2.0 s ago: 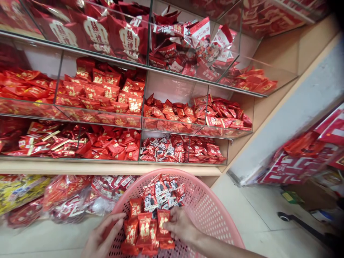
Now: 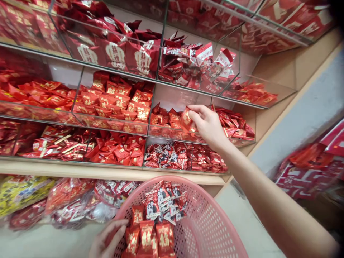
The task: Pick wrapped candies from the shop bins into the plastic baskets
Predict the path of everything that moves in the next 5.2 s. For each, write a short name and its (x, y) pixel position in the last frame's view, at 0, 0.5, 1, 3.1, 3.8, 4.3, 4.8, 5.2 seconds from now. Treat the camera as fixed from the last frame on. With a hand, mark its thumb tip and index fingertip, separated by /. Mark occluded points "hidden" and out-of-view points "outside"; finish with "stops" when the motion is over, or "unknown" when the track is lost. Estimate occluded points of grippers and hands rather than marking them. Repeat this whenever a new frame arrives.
red candy packet with gold print: (187, 118) (171, 235) (163, 230) (171, 235) stops
red candy packet with gold print: hidden hidden hidden hidden (176, 118) (181, 137) (176, 184) (176, 226)
right hand: (190, 112)/(186, 109) (169, 237)/(165, 226) (169, 254)/(157, 243) (164, 154)/(163, 145) (173, 118)/(179, 107) (183, 149)/(187, 132) (183, 184)/(174, 186) (177, 220)/(178, 228)

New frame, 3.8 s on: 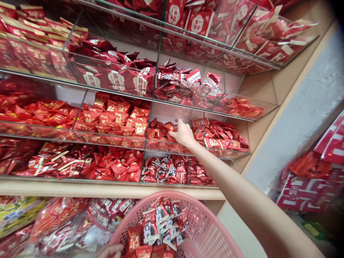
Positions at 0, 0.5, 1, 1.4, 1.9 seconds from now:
red candy packet with gold print: (173, 132) (178, 152) (175, 201) (177, 251) (179, 256)
right hand: (170, 132)/(175, 122) (179, 164)/(183, 147) (182, 201)/(172, 203) (177, 244)/(179, 254) (175, 249)/(184, 257)

